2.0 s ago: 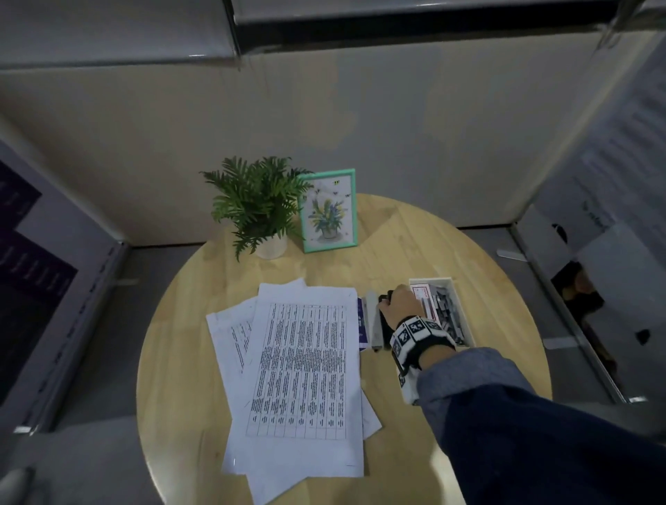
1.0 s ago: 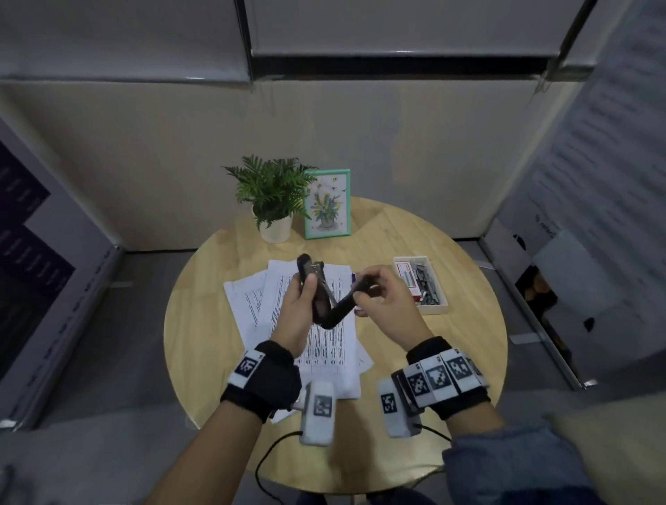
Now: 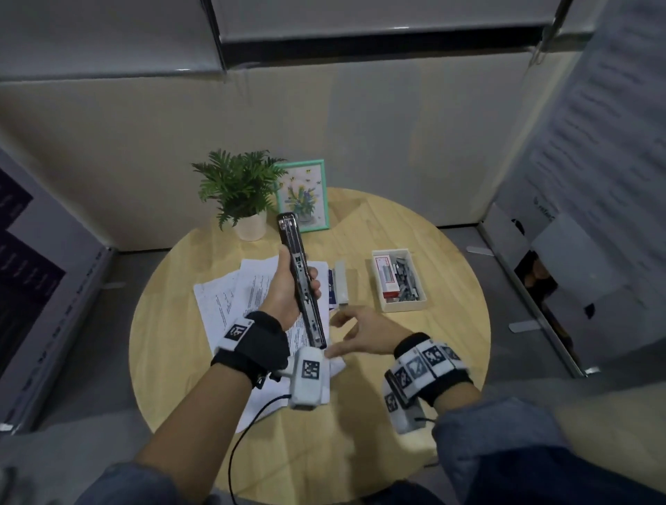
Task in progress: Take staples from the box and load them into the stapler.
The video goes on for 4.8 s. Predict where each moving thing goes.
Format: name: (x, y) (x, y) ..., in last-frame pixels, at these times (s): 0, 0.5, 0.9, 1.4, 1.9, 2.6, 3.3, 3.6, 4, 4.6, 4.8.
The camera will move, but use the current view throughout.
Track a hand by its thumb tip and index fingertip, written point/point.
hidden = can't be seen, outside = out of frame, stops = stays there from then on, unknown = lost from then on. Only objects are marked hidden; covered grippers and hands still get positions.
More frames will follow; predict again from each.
black stapler: (302, 281) (302, 289) (307, 277) (322, 288) (326, 290) stops
small strip of staples: hidden hidden (403, 261) (338, 230) (339, 231) (336, 236) (333, 236) (333, 238) (332, 237) (341, 233) (340, 233)
left hand: (285, 243)/(308, 261) (306, 260)/(307, 267) (312, 252)/(314, 259) (333, 262)/(335, 270) (335, 263)/(336, 272) (328, 251)/(340, 270) (323, 249)/(334, 273) (325, 250)/(337, 273) (328, 248)/(339, 264) (333, 258)/(336, 272) (328, 250)/(336, 268)
right hand: (325, 350)/(331, 324) (410, 274)/(410, 275) (405, 258)/(407, 263) (335, 234)/(339, 227) (337, 233)/(338, 227) (335, 236)/(335, 231) (334, 237)/(331, 233) (335, 241)/(332, 237) (331, 240)/(330, 239) (340, 236)/(339, 231) (340, 236)/(337, 240)

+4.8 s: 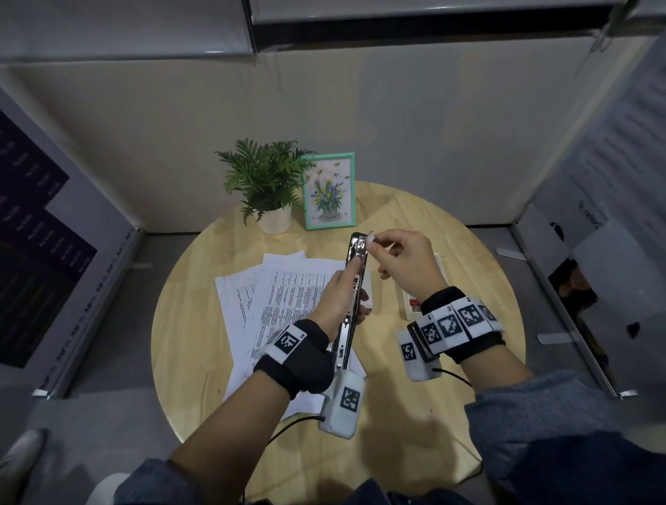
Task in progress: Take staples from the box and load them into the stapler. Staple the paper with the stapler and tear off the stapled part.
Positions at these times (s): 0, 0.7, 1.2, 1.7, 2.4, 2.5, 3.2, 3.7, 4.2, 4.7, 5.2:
black stapler: (351, 300) (340, 294) (337, 299) (346, 296) (351, 298) (344, 295) (343, 275) (373, 296) (370, 317) (360, 326) (372, 315)
printed paper sheet: (288, 319) (288, 319) (288, 319) (288, 319) (288, 319) (288, 319) (288, 319) (288, 319) (300, 329) (298, 326) (294, 300)
small strip of staples: (370, 238) (365, 273) (370, 255) (363, 246) hidden hidden hidden hidden hidden hidden hidden
left hand: (356, 256)/(363, 274) (364, 275)/(351, 275) (361, 276)/(351, 278) (358, 267)/(357, 279) (345, 264)/(366, 280) (334, 263)/(353, 272) (332, 283)/(344, 272) (360, 311)/(372, 299) (257, 301)/(263, 291) (267, 309)/(259, 315) (256, 282)/(258, 270)
right hand: (370, 241)/(367, 245) (366, 272)/(369, 285) (372, 246)/(370, 254) (363, 239)/(368, 245) (374, 239)/(371, 243) (363, 260)/(363, 257) (348, 256)/(349, 261) (392, 254)/(362, 275) (344, 270)/(358, 303) (343, 313)/(346, 320) (344, 297)/(360, 300)

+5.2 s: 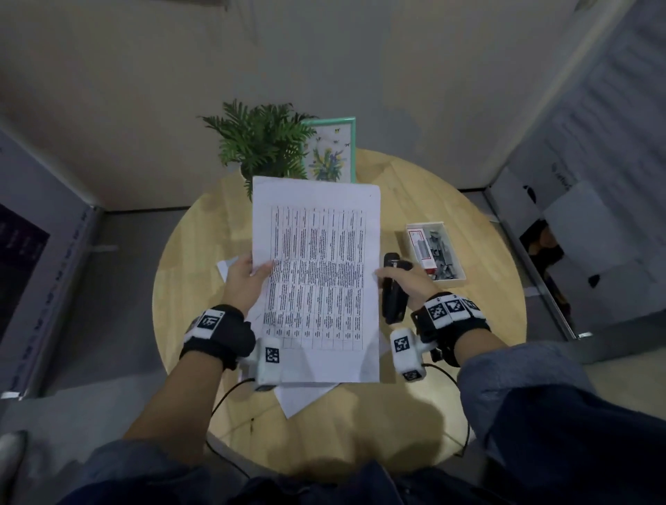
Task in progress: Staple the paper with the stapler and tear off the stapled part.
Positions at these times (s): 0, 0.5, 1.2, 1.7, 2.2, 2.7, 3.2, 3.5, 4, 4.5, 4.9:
black stapler: (393, 288) (412, 252) (412, 254) (411, 257) (411, 258) (411, 258) (411, 264) (417, 286) (389, 255) (405, 259) hidden
printed paper sheet: (315, 279) (337, 240) (347, 235) (353, 238) (363, 238) (364, 244) (349, 241) (311, 220) (308, 207) (326, 199) (399, 224)
left hand: (270, 262)/(270, 250) (280, 206)/(282, 185) (289, 199)/(291, 182) (296, 197)/(300, 180) (305, 191)/(307, 173) (311, 194)/(316, 180) (291, 205)/(292, 189) (254, 208)/(250, 189) (254, 205)/(252, 192) (266, 199)/(262, 183) (373, 185)/(368, 187)
right hand: (366, 273)/(377, 274) (424, 215)/(420, 256) (418, 222)/(412, 241) (419, 219)/(418, 250) (423, 219)/(422, 235) (423, 219)/(412, 242) (426, 217)/(412, 229) (401, 271)/(411, 278) (386, 243)/(396, 249) (388, 191)/(374, 223) (369, 209)/(360, 189)

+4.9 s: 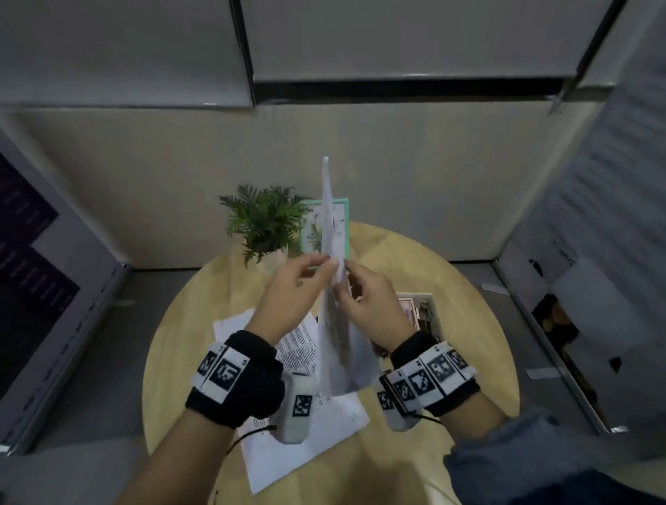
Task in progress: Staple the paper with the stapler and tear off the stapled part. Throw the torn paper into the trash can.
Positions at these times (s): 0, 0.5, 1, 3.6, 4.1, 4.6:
printed paper sheet: (336, 297) (348, 325) (363, 375) hidden hidden hidden
left hand: (334, 260)/(335, 262) (333, 273)/(318, 283) (354, 291)/(366, 292) unknown
right hand: (333, 280)/(327, 263) (351, 259)/(342, 242) (385, 270)/(390, 291) unknown

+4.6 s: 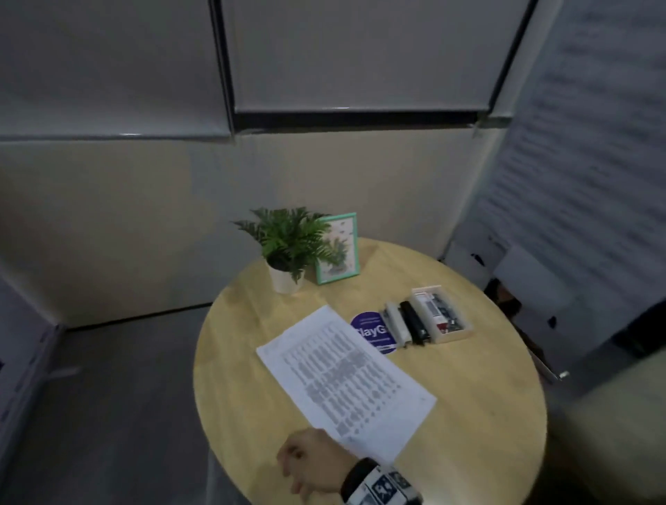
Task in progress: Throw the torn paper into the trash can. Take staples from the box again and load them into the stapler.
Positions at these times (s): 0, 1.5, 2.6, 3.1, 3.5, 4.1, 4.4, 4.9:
light grey stapler: (396, 324) hidden (351, 297) (371, 323) (388, 314) (403, 339) (408, 339) (423, 331)
small strip of staples: hidden hidden hidden hidden hidden hidden (446, 292) (424, 277)

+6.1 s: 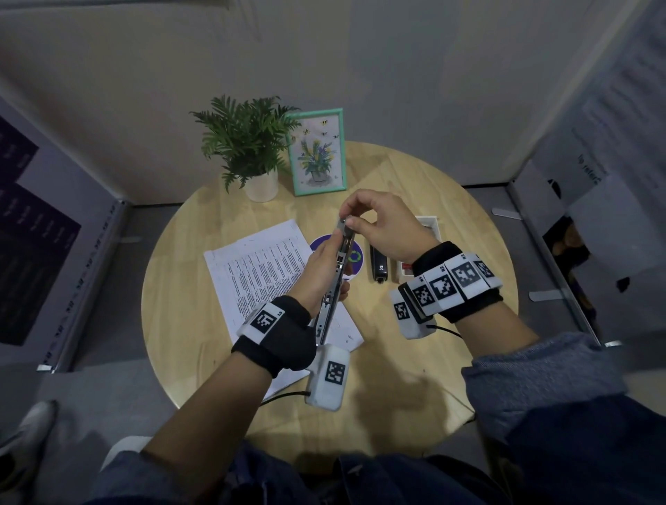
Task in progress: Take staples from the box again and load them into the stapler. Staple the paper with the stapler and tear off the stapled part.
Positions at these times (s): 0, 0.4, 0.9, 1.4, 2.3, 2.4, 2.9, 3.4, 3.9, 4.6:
light grey stapler: (334, 283) (333, 284) (334, 282) (336, 282) (328, 285) (315, 286) (268, 261) (307, 274) (354, 279) (338, 300)
printed paper sheet: (276, 297) (276, 297) (276, 297) (276, 297) (276, 297) (276, 297) (276, 297) (276, 297) (276, 297) (266, 310)
left hand: (337, 225)/(353, 250) (337, 225)/(352, 248) (337, 226)/(353, 250) (340, 227)/(356, 252) (324, 252)/(342, 266) (306, 251)/(325, 260) (244, 248)/(256, 243) (299, 274)/(319, 273) (247, 284)/(258, 275) (229, 302)/(221, 292)
right hand: (347, 220)/(342, 218) (348, 219)/(341, 217) (351, 213)/(345, 212) (350, 219)/(345, 212) (350, 217)/(348, 222) (341, 233)/(341, 238) (289, 293)/(298, 280) (316, 225)/(305, 256) (371, 229)/(348, 250) (347, 253)/(330, 284)

